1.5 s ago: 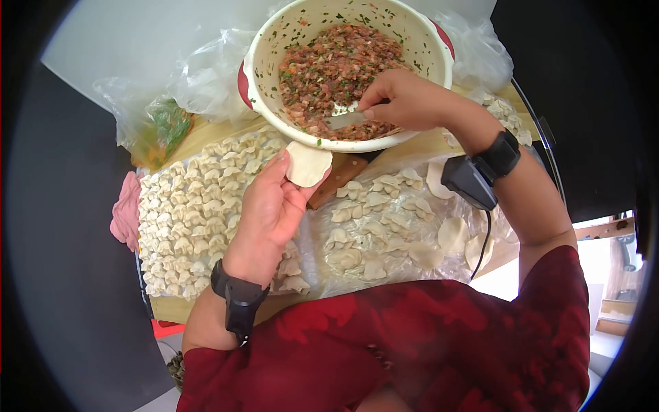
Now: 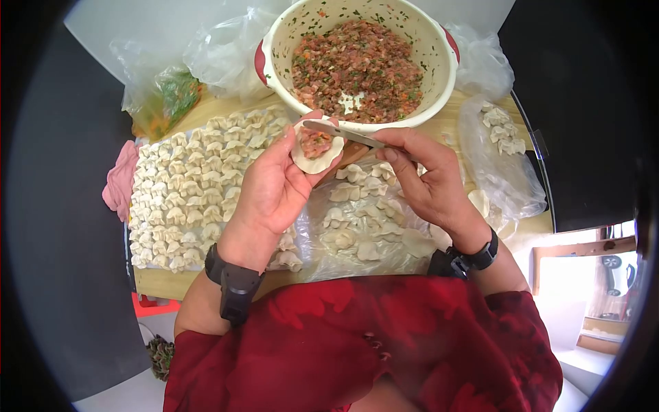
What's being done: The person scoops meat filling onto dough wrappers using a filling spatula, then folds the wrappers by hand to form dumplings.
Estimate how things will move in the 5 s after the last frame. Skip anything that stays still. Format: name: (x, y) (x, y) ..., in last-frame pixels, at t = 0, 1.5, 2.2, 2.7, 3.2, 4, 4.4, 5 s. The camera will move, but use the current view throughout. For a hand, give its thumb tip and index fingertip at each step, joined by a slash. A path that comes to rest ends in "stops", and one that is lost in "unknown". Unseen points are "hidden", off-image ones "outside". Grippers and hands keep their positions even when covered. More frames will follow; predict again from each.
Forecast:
metal filling spatula: (345, 134) (411, 39) (383, 80) (406, 92) (449, 178) (481, 202) (483, 183) (469, 166)
round dough wrapper: (316, 146) (357, 114) (364, 115) (372, 118) (386, 195) (424, 216) (423, 213) hidden
round dough wrapper: (418, 243) (418, 243) (418, 243) (418, 243) (418, 243) (456, 230) (455, 213) (441, 195)
left hand: (286, 125)/(317, 117) (346, 94)/(366, 99) (358, 113)/(359, 101) (372, 116)/(368, 108) (382, 188)/(382, 178) (413, 219)/(417, 208) (415, 216)/(422, 206) (435, 196)/(433, 192)
right hand: (392, 157)/(377, 138) (400, 78)/(392, 80) (376, 116)/(378, 112) (387, 111)/(391, 114) (435, 201)/(432, 196) (466, 232)/(465, 229) (466, 216)/(464, 210) (449, 210)/(452, 197)

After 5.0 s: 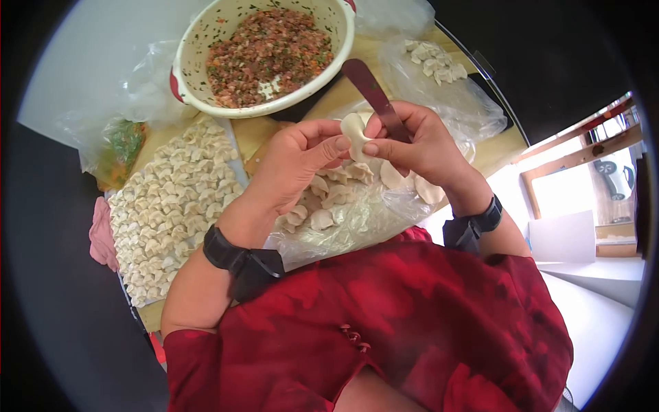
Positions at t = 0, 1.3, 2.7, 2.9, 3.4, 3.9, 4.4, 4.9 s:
metal filling spatula: (375, 98) (244, 80) (234, 90) (244, 78) (258, 53) (250, 82) (245, 90) (236, 55)
round dough wrapper: (356, 137) (215, 142) (214, 108) (216, 94) (220, 87) (242, 89) (245, 103) (261, 103)
left hand: (349, 141)/(352, 138) (202, 134)/(214, 123) (187, 111)/(204, 95) (190, 98)/(206, 83) (193, 90)/(210, 74) (216, 88)/(234, 74) (227, 90)/(252, 84) (244, 97)/(262, 89)
right hand: (368, 148)/(371, 136) (266, 73)/(259, 76) (272, 92)/(254, 85) (279, 83)/(259, 75) (290, 62)/(276, 53) (275, 90)/(260, 76) (274, 97)/(255, 88) (249, 80)/(253, 81)

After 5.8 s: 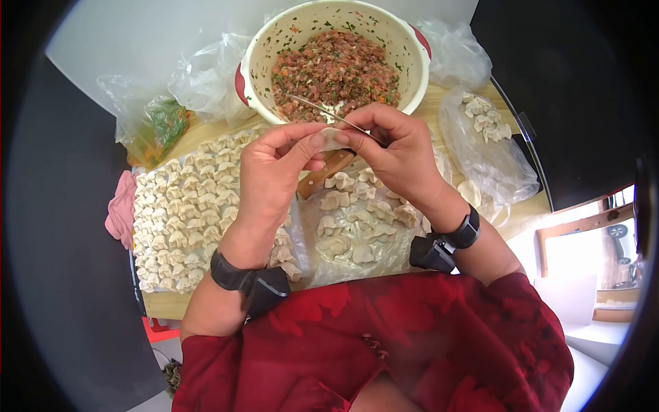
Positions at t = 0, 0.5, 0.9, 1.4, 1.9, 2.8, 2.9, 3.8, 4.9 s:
metal filling spatula: (335, 116) (306, 100) (344, 121) (425, 142) (453, 202) (444, 173) (440, 175) (363, 110) (344, 119)
round dough wrapper: (331, 139) (334, 140) (328, 159) (258, 224) (407, 260) (411, 255) (408, 262) (402, 258) hidden
round dough wrapper: (434, 220) (434, 220) (434, 220) (434, 220) (434, 220) (438, 200) (436, 200) (358, 179) (320, 167)
left hand: (319, 136)/(321, 125) (328, 137)/(324, 134) (311, 154)/(309, 147) (248, 221)/(246, 217) (393, 255)/(397, 251) (399, 245)/(405, 242) (401, 251)/(406, 249) (360, 168)/(359, 160) (305, 156)/(319, 150)
right hand: (341, 137)/(347, 131) (349, 129)/(352, 131) (353, 148)/(343, 133) (424, 171)/(416, 164) (457, 218)/(459, 214) (447, 196)/(453, 191) (443, 196)/(448, 190) (392, 127)/(388, 124) (363, 116)/(352, 118)

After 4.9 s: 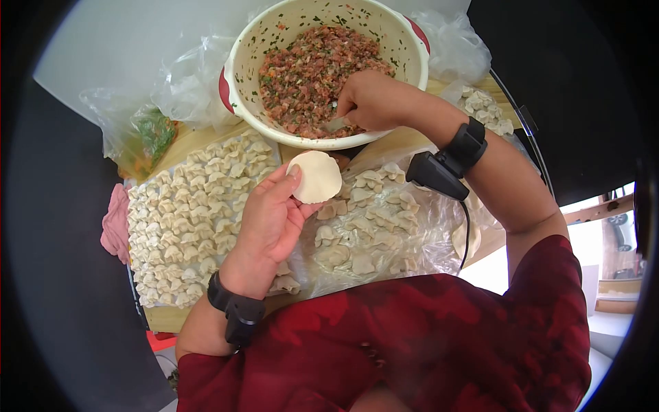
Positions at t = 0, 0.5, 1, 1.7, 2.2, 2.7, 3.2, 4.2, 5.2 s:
metal filling spatula: (338, 123) (339, 120) (325, 152) (335, 147) (342, 122) (342, 106) (323, 118) (327, 126) (471, 174)
round dough wrapper: (314, 176) (305, 172) (305, 164) (307, 169) (301, 130) (318, 125) (315, 151) (328, 154) (436, 217)
left hand: (296, 168)/(312, 158) (283, 165)/(299, 157) (274, 155)/(296, 145) (276, 165)/(299, 154) (266, 129)/(288, 113) (277, 110)/(307, 100) (275, 127)/(326, 126) (315, 152)/(316, 132) (438, 214)/(437, 207)
right hand: (358, 118)/(346, 120) (353, 114)/(347, 112) (373, 160)/(349, 151) (376, 163)/(360, 147) (378, 142)/(367, 127) (354, 134)/(354, 119) (341, 150)/(340, 138) (343, 149)/(350, 145) (477, 188)/(476, 188)

